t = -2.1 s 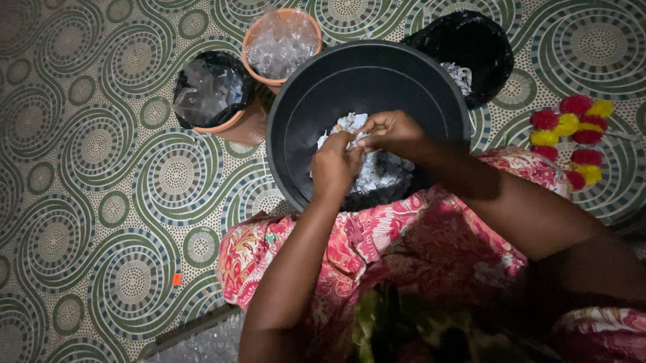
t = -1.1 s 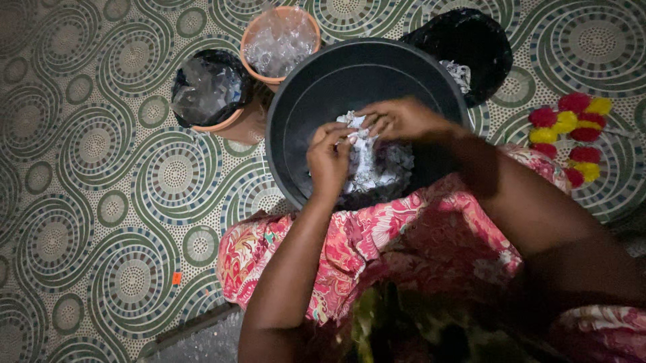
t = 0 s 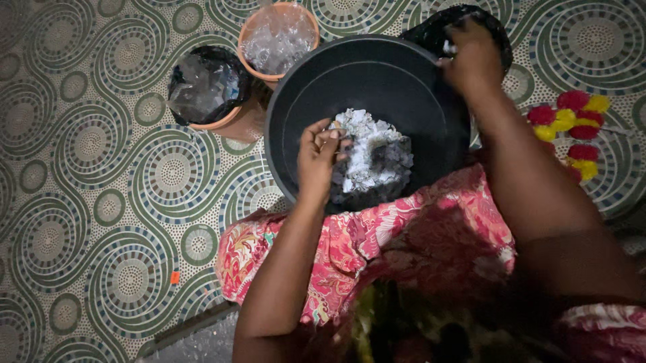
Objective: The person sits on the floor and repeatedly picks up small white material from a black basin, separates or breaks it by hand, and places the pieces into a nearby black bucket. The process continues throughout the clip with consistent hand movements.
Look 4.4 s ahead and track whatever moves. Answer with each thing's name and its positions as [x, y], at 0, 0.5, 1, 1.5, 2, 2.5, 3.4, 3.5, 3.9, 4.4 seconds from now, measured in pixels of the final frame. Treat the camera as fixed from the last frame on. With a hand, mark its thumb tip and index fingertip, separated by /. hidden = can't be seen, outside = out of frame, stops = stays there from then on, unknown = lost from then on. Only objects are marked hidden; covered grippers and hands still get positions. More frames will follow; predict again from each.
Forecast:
small white paper scrap: hidden hidden hidden [365, 126] [367, 129] [361, 135] [360, 149] [361, 150] [363, 148] [353, 147]
left hand: [334, 135]/[328, 123] [328, 130]/[321, 121] [325, 128]/[317, 119] [357, 145]/[351, 131] [349, 155]/[347, 136] [344, 134]/[351, 135] [355, 147]/[353, 143] [355, 149]/[355, 147] [359, 156]/[360, 150] [351, 149]/[348, 140]
right hand: [438, 64]/[446, 28] [350, 172]/[346, 163] [349, 179]/[343, 170] [365, 142]/[365, 123] [368, 136]/[362, 124] [370, 136]/[353, 130] [363, 154]/[354, 143] [366, 155]/[356, 146] [367, 154]/[361, 145] [360, 168]/[342, 142]

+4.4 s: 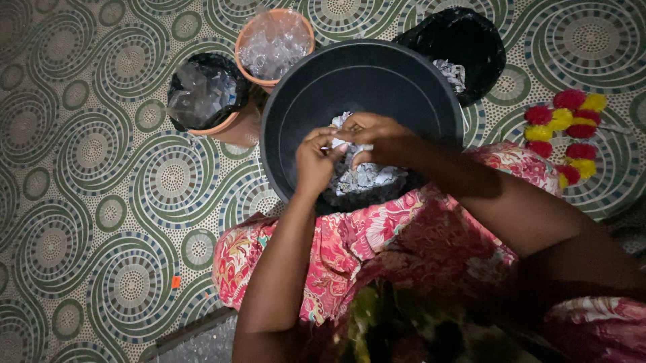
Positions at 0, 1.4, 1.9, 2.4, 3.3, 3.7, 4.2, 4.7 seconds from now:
small white paper scrap: hidden hidden hidden [323, 139] [349, 129] [338, 135] [337, 133] [341, 136]
left hand: [345, 148]/[341, 139] [321, 129]/[331, 130] [320, 126]/[327, 124] [314, 134]/[314, 125] [345, 149]/[346, 138] [338, 138]/[335, 131] [342, 140]/[339, 136] [346, 144]/[342, 136]
right hand: [353, 166]/[334, 140] [383, 93]/[388, 66] [393, 194]/[389, 184] [336, 148]/[336, 139] [358, 120]/[349, 116] [354, 134]/[348, 126] stops

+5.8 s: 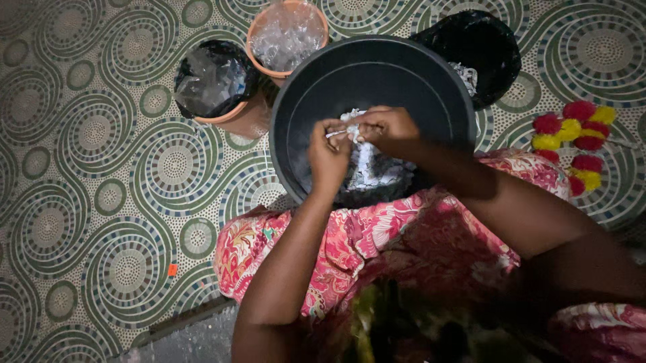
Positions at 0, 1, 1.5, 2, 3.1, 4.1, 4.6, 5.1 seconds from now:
small white paper scrap: [350, 132] [353, 134] [485, 10] hidden hidden hidden hidden hidden
left hand: [346, 136]/[337, 123] [349, 133]/[347, 123] [346, 132]/[344, 125] [330, 122]/[330, 117] [359, 139]/[349, 120] [362, 139]/[359, 141] [350, 132]/[347, 127] [347, 131]/[345, 128]
right hand: [359, 137]/[350, 124] [358, 133]/[357, 127] [476, 30]/[491, 0] [366, 136]/[364, 131] [381, 151]/[370, 128] [370, 127]/[372, 122] [365, 131]/[360, 134] [368, 129]/[362, 113]

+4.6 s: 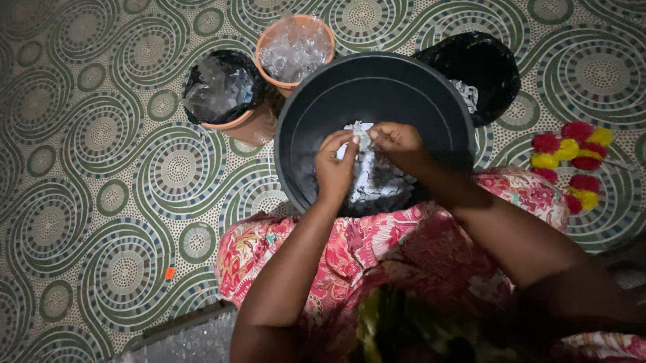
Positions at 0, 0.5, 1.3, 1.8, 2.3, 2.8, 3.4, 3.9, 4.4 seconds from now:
small white paper scrap: [362, 138] [364, 139] [362, 147] [366, 142] [364, 145] [368, 138] [473, 56] hidden hidden
left hand: [357, 140]/[354, 135] [353, 139]/[351, 136] [356, 141]/[362, 149] [365, 147]/[360, 144] [360, 150]/[358, 148] [369, 151]/[369, 136] [341, 135]/[360, 136] stops
right hand: [371, 140]/[366, 142] [374, 138]/[368, 122] [364, 154]/[362, 140] [374, 138]/[368, 133] [368, 147]/[366, 144] [378, 135]/[375, 128] [472, 58]/[476, 51] [424, 90]/[421, 86] [366, 157]/[367, 151]

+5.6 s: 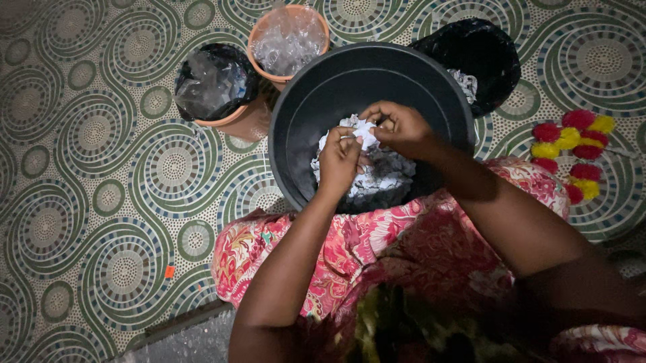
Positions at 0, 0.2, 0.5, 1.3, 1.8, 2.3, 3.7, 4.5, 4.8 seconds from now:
small white paper scrap: [365, 134] [367, 129] [380, 120] [365, 137] [365, 130] [364, 130] [351, 128] [366, 148] [363, 146]
left hand: [361, 139]/[355, 133] [357, 138]/[353, 132] [357, 139]/[353, 134] [364, 146]/[356, 144] [360, 144]/[353, 139] [360, 143]/[353, 139] [348, 133]/[347, 122] [367, 152]/[365, 149] [364, 143]/[365, 142]
right hand: [375, 133]/[364, 119] [377, 127]/[367, 119] [388, 112]/[384, 113] [375, 135]/[369, 133] [368, 138]/[364, 114] [367, 140]/[364, 122] [367, 129]/[360, 127] [371, 150]/[363, 139] [368, 159]/[356, 134]

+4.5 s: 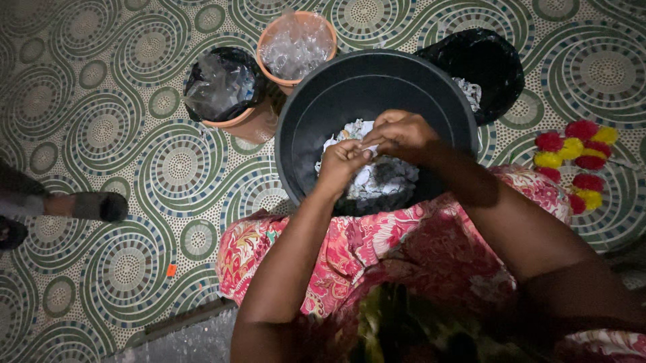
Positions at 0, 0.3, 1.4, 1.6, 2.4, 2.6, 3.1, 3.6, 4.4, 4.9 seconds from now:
small white paper scrap: [369, 149] [366, 148] [366, 148] [375, 159] [482, 49] hidden hidden hidden hidden hidden
left hand: [370, 154]/[368, 151] [367, 145]/[369, 144] [370, 151]/[376, 152] [375, 169]/[379, 170] [349, 129]/[373, 146] [346, 128]/[370, 144] [340, 120]/[365, 134] [348, 121]/[356, 126] [369, 147]/[367, 136] [367, 145]/[364, 135]
right hand: [374, 151]/[367, 140] [371, 160]/[360, 135] [377, 153]/[367, 144] [386, 166]/[376, 154] [473, 58]/[487, 35] [469, 49]/[479, 31] [358, 190]/[359, 189] [362, 182]/[356, 181] [383, 138]/[378, 130] [382, 143]/[375, 123]

